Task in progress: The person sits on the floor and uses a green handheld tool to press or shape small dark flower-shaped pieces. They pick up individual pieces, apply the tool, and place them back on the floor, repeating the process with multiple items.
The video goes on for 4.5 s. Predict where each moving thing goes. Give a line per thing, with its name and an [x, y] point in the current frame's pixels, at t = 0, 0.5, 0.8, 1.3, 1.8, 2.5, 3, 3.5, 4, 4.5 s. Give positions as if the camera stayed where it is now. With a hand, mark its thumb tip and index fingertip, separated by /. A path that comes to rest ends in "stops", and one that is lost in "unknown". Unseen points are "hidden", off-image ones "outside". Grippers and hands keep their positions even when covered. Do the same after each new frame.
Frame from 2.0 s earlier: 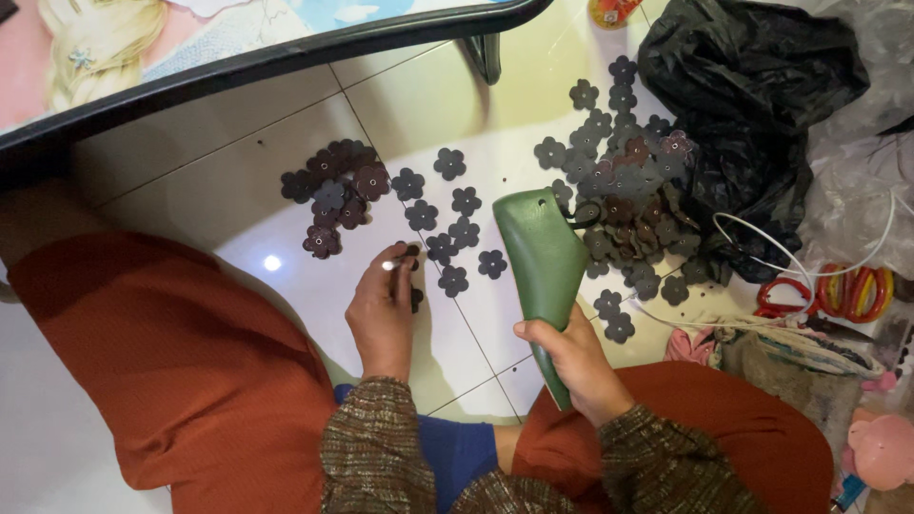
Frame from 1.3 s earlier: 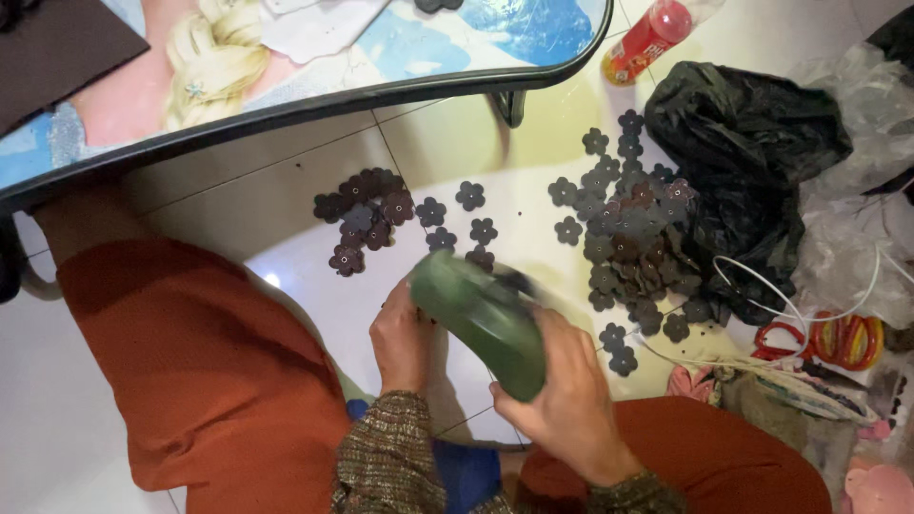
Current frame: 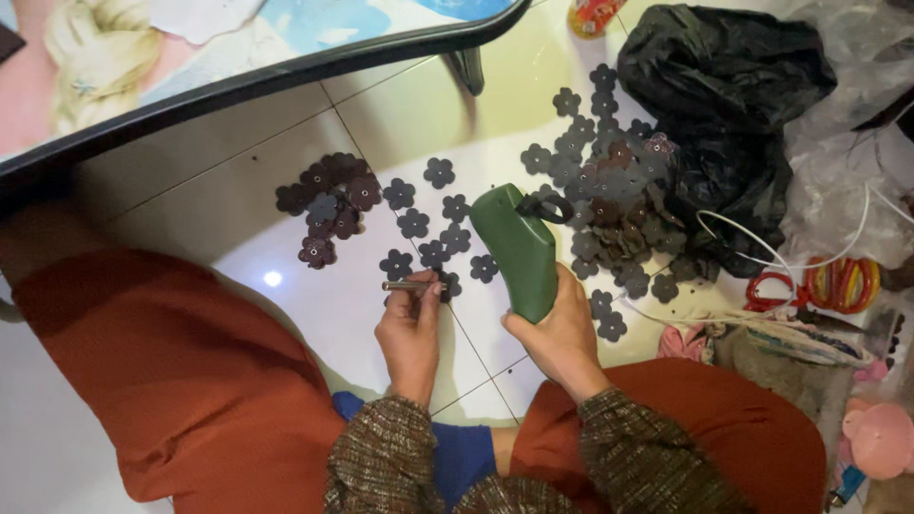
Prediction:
green plastic shoe last: [520, 254] [514, 255] [514, 255] [500, 319] [491, 314] [536, 272] [532, 269] [530, 270] [526, 271] [509, 287]
metal punch rod: [410, 286] [411, 285] [439, 287] hidden hidden [392, 268] [397, 256] [405, 255] [429, 250] hidden
left hand: [435, 289]/[430, 277] [436, 288]/[429, 277] [447, 291]/[442, 277] [446, 299]/[444, 285] [443, 303]/[443, 295] [417, 267]/[411, 256] [422, 255]/[416, 244] [426, 257]/[419, 244] [434, 255]/[426, 241] [436, 261]/[430, 241]
right hand: [508, 317]/[555, 261] [504, 319]/[556, 260] [503, 320]/[554, 261] [525, 388]/[559, 328] [513, 381]/[542, 298] [520, 324]/[526, 297] [517, 326]/[521, 294] [512, 327]/[520, 298] [509, 329]/[527, 296] [511, 358]/[562, 287]

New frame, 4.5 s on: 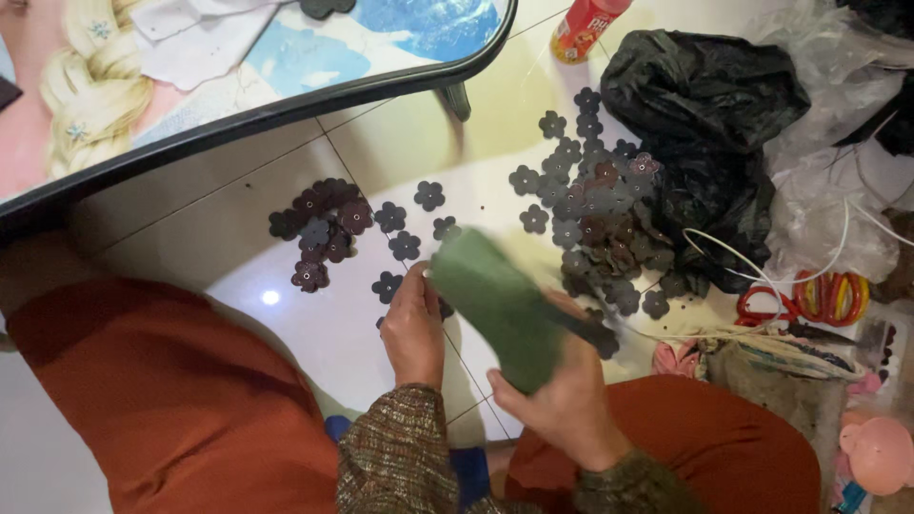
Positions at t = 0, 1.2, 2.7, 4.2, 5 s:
green plastic shoe last: [500, 308] [540, 272] [622, 347] [526, 275] [524, 277]
metal punch rod: hidden [414, 259] [449, 262] [359, 250] [369, 247]
left hand: [428, 283]/[422, 263] [438, 264]/[433, 253] [450, 263]/[444, 252] [389, 249]/[384, 239] [397, 249]/[388, 239]
right hand: [503, 379]/[552, 308] [521, 322]/[527, 302] [511, 388]/[521, 352] [516, 326]/[517, 309] [511, 328]/[517, 305]

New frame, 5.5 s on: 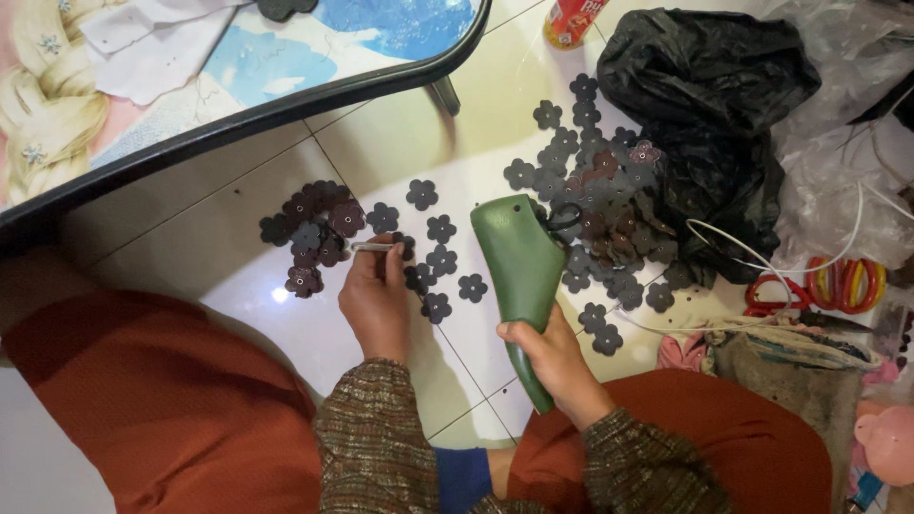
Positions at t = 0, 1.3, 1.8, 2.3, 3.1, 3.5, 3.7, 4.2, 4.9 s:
green plastic shoe last: [521, 271] [518, 253] [479, 262] [496, 251] [495, 250] [487, 251] [579, 294] [514, 272] [516, 226]
metal punch rod: [374, 247] [379, 240] [348, 221] [352, 215] [355, 216] [386, 210] [391, 210] [397, 210] [373, 229]
left hand: [395, 251]/[391, 243] [400, 246]/[395, 236] [378, 218]/[371, 211] [379, 217]/[372, 209] [380, 217]/[376, 210] [391, 214]/[383, 216] [393, 215]/[387, 212] [399, 214]/[391, 209] [403, 231]/[397, 216]
right hand: [506, 325]/[511, 304] [498, 328]/[514, 279] [477, 325]/[521, 256] [485, 310]/[510, 267] [484, 310]/[510, 267] [485, 328]/[519, 267] [482, 368]/[488, 333] [457, 346]/[465, 298] [505, 287]/[558, 228]

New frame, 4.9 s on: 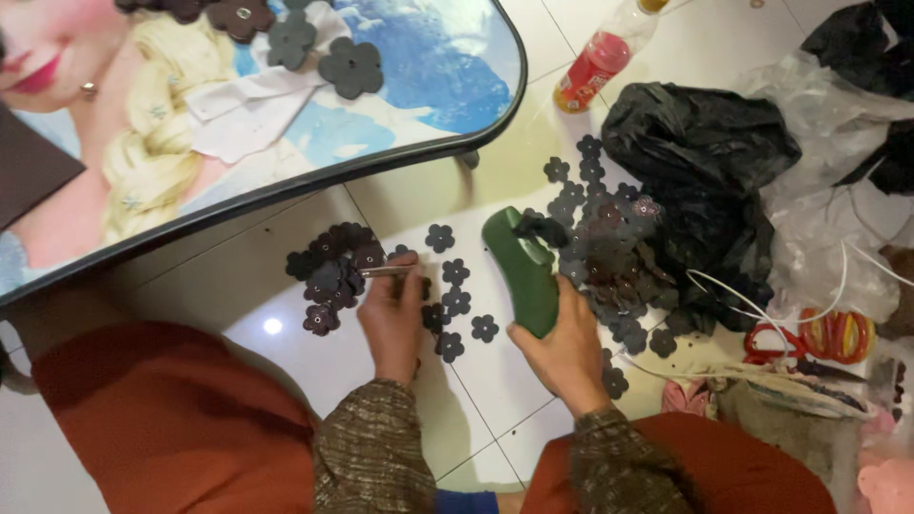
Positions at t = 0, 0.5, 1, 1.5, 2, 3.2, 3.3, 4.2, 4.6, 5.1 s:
green plastic shoe last: [524, 271] [509, 278] [507, 278] [512, 285] [528, 297] [514, 276] [512, 276] [507, 279] [486, 279] [483, 280]
metal punch rod: [388, 270] [421, 270] [429, 269] [450, 268] [458, 269] [395, 237] [401, 236] [430, 231] [426, 231] [420, 232]
left hand: [417, 273]/[411, 258] [444, 277]/[438, 268] [446, 274]/[441, 265] [455, 271]/[448, 267] [457, 275]/[452, 270] [426, 239]/[419, 232] [425, 239]/[419, 232] [437, 238]/[430, 241] [425, 247]/[426, 230] [432, 249]/[436, 231]
right hand: [513, 330]/[564, 274] [496, 330]/[550, 274] [493, 332]/[548, 275] [510, 354]/[564, 283] [526, 375]/[570, 310] [498, 329]/[519, 300] [497, 328]/[517, 297] [499, 341]/[523, 301] [486, 349]/[536, 285] [484, 350]/[533, 275]

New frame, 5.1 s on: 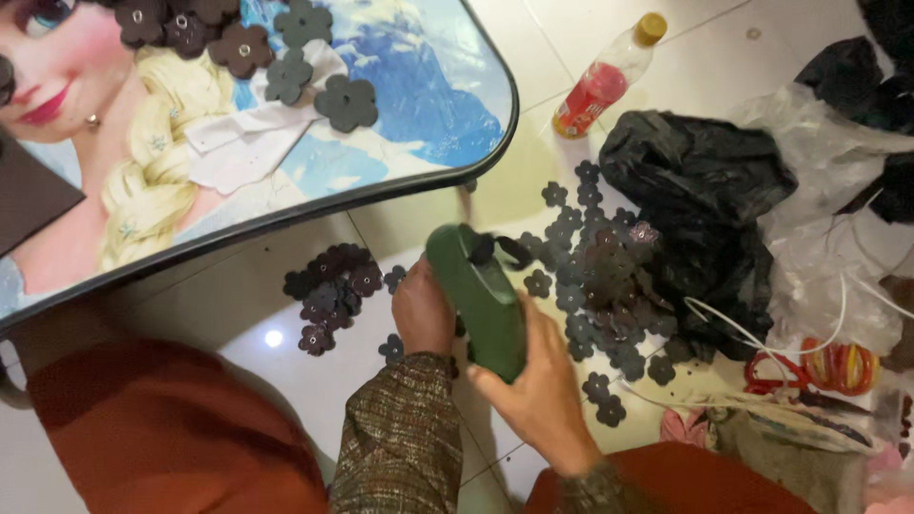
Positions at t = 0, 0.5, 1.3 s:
green plastic shoe last: [481, 303] [515, 289] [489, 337]
metal punch rod: [420, 252] [415, 253] [353, 329]
left hand: [432, 269]/[436, 252] [432, 258]/[427, 249] [384, 355]/[375, 355]
right hand: [480, 374]/[531, 299] [497, 356]/[509, 315] [494, 399]/[537, 328]

